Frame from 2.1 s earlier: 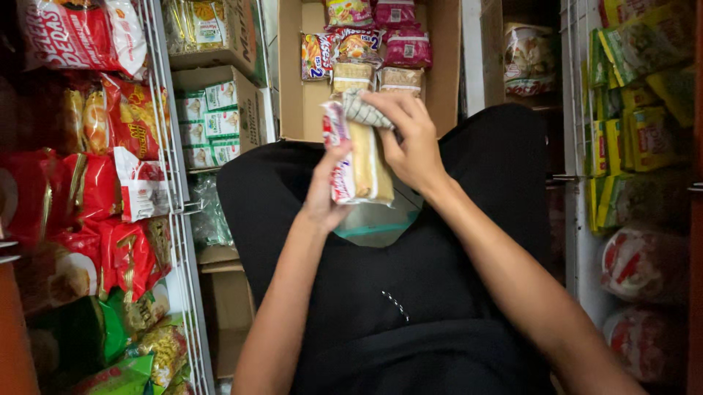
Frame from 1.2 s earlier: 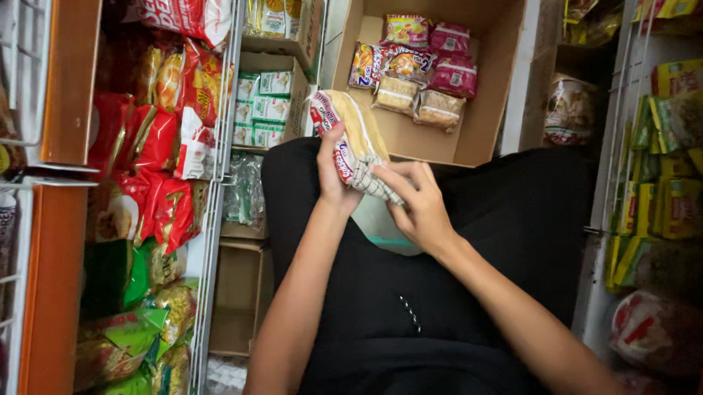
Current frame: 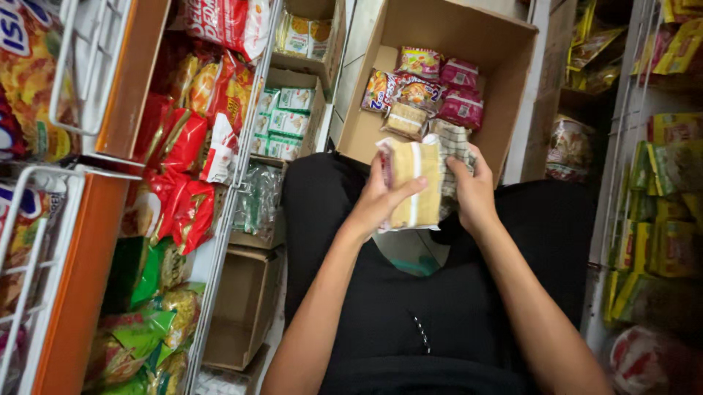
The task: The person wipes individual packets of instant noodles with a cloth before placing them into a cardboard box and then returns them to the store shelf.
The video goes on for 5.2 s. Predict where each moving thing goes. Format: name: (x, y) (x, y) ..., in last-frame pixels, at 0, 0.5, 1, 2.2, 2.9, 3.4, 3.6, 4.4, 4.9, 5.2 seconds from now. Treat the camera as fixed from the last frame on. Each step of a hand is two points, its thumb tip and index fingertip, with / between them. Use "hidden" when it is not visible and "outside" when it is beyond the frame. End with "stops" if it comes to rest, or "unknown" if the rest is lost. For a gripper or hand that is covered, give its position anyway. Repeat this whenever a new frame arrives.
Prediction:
checkered cloth: (450, 154) (460, 152) (447, 171) (413, 204) (406, 187) (424, 134) (417, 207) (444, 184) (447, 180) (427, 224)
red and white Sukses's noodle packet: (410, 184) (413, 185) (400, 188) (399, 168) (390, 165) (396, 183) (379, 170) (400, 189) (401, 187) (377, 181)
left hand: (423, 182)/(394, 148) (408, 179)/(410, 161) (392, 174)/(407, 169) (387, 151)/(416, 155) (376, 150)/(401, 149) (381, 163)/(408, 158) (365, 152)/(392, 145) (388, 174)/(416, 169) (385, 170)/(418, 170) (355, 165)/(382, 153)
right hand: (452, 159)/(452, 143) (454, 161)/(461, 139) (455, 187)/(448, 154) (427, 227)/(410, 196) (419, 212)/(399, 177) (436, 151)/(433, 127) (415, 192)/(412, 176) (440, 170)/(435, 154) (440, 168)/(436, 149) (418, 205)/(410, 191)

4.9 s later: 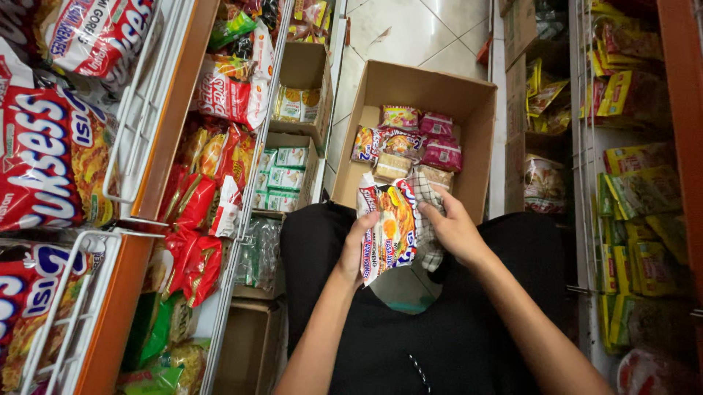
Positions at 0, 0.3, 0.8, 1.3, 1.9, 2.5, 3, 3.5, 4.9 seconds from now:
checkered cloth: (429, 217) (417, 259) (399, 239) (362, 252) (445, 249) (479, 241) (432, 228) (422, 220) (349, 145)
red and white Sukses's noodle packet: (388, 227) (366, 224) (344, 217) (344, 215) (374, 211) (441, 208) (390, 179) (376, 177) (282, 120)
Sukses's Mi Goreng packet: (52, 157) (52, 157) (52, 157) (52, 157) (52, 157) (52, 157) (37, 120) outside outside
Sukses's Mi Goreng packet: (96, 33) (96, 33) (96, 33) (96, 33) (96, 33) (96, 33) (96, 33) (131, 9) outside
left hand: (371, 213)/(402, 210) (344, 210)/(368, 198) (318, 201)/(343, 184) (320, 206)/(341, 189) (380, 232)/(327, 177) (390, 286)/(338, 179) (144, 152)/(71, 85) (176, 65)/(172, 41) outside/(162, 17)
right hand: (421, 207)/(416, 191) (407, 243)/(399, 230) (399, 232)/(394, 209) (376, 269)/(347, 243) (454, 231)/(431, 226) (461, 210)/(425, 194) (418, 219)/(383, 211) (419, 204)/(386, 189) (360, 133)/(330, 106)

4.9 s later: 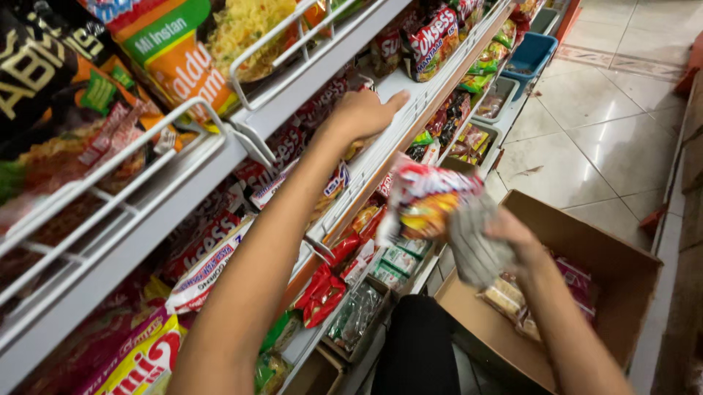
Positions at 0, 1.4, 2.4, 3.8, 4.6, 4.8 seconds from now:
checkered cloth: (478, 239) (415, 210) (443, 227) (583, 266) (564, 266) (565, 267)
red and white Sukses's noodle packet: (428, 201) (391, 99) (380, 84) hidden hidden hidden
left hand: (412, 94)/(375, 110) (394, 146)/(372, 64) (382, 122)/(375, 51) (504, 307)/(501, 287) (524, 306)/(519, 309) (516, 291)/(514, 297)
right hand: (493, 234)/(471, 202) (413, 204)/(398, 182) (446, 220)/(438, 207) (593, 277)/(589, 263) (573, 277)/(570, 267) (574, 276)/(571, 265)

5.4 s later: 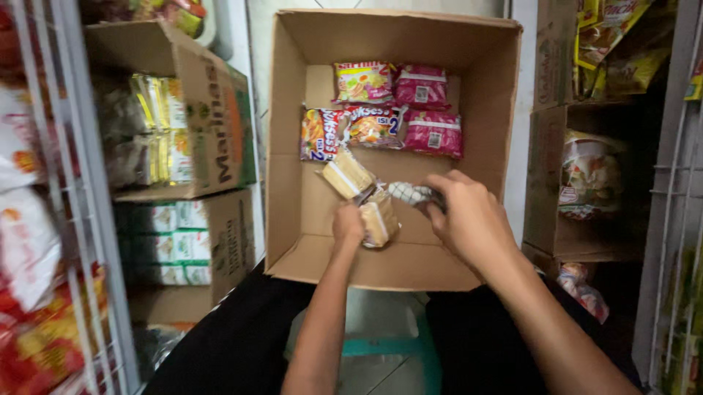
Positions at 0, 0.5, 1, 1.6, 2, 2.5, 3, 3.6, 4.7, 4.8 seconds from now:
checkered cloth: (412, 194) (406, 240) outside outside outside outside outside outside outside outside
red and white Sukses's noodle packet: (378, 217) outside hidden hidden hidden hidden hidden hidden hidden hidden
noodle packet with clear yellow back: (347, 174) (334, 229) (304, 302) outside stops
left hand: (354, 212)/(354, 210) (333, 271)/(333, 256) outside outside outside outside outside outside outside outside
right hand: (427, 205)/(425, 190) (399, 224)/(406, 200) (370, 385)/(343, 357) outside outside outside outside outside outside outside

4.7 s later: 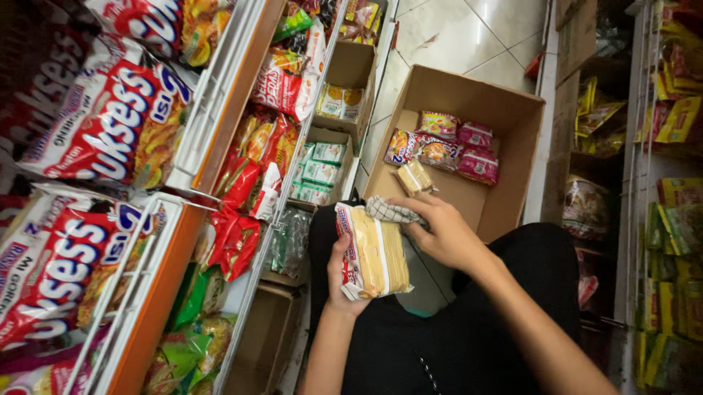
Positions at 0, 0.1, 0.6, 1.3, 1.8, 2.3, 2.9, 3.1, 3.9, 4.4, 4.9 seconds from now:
checkered cloth: (391, 212) (388, 218) (391, 219) (377, 279) (393, 273) (415, 287) (390, 283) (410, 265) (436, 258) (432, 274) (422, 291)
red and white Sukses's noodle packet: (373, 251) (373, 248) (384, 253) (373, 243) (378, 245) (373, 242) (372, 247) (387, 256) (382, 258) (379, 256) (358, 242)
left hand: (343, 237)/(371, 223) (343, 237)/(370, 226) (356, 233)/(381, 220) (347, 229)/(391, 222) (350, 228)/(390, 219) (342, 226)/(381, 211) (346, 237)/(384, 226) (364, 238)/(396, 232) (350, 241)/(377, 227) (341, 240)/(371, 224) (322, 237)/(355, 215)
right hand: (408, 225)/(391, 199) (407, 240)/(387, 211) (412, 244)/(388, 210) (398, 299)/(369, 271) (415, 292)/(388, 262) (435, 303)/(401, 281) (416, 303)/(385, 275) (429, 280)/(401, 250) (430, 253)/(426, 231) (423, 265)/(418, 246) (422, 286)/(416, 262)

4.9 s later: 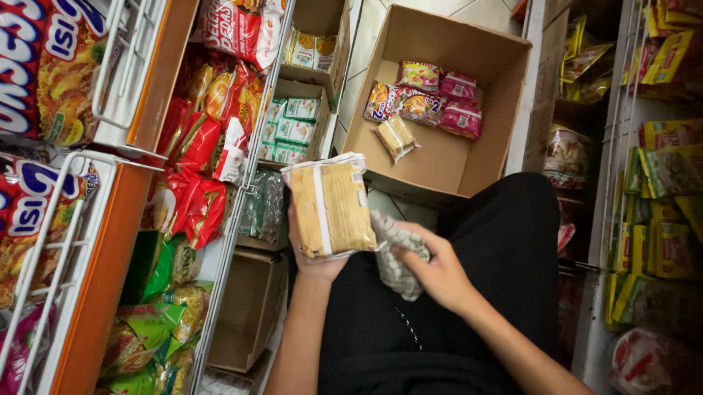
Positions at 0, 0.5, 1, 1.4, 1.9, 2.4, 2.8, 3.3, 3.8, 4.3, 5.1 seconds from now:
checkered cloth: (398, 255) (426, 218) (385, 260) (381, 219) (367, 245) (396, 258) (415, 232) (399, 261) (431, 288) (445, 233) (292, 227)
red and white Sukses's noodle packet: (330, 207) (372, 224) (344, 222) (374, 268) (348, 250) (336, 233) (352, 239) (344, 228) (339, 237) (369, 219) outside
left hand: (290, 204)/(325, 179) (329, 214)/(336, 200) (337, 227)/(351, 205) (353, 261)/(383, 246) (318, 258)/(354, 238) (316, 248)/(335, 219) (319, 247)/(347, 222) (349, 249)/(300, 213) (359, 253)/(278, 210) (370, 318)/(267, 218) (3, 123)/outside
right hand: (398, 249)/(391, 226) (421, 215)/(415, 194) (397, 275)/(379, 243) (404, 241)/(382, 204) (389, 264)/(359, 236) (394, 256)/(388, 224) (409, 233)/(402, 210) (400, 254)/(396, 233) (445, 274)/(414, 267) (457, 229)/(432, 209) (303, 213)/(244, 147)

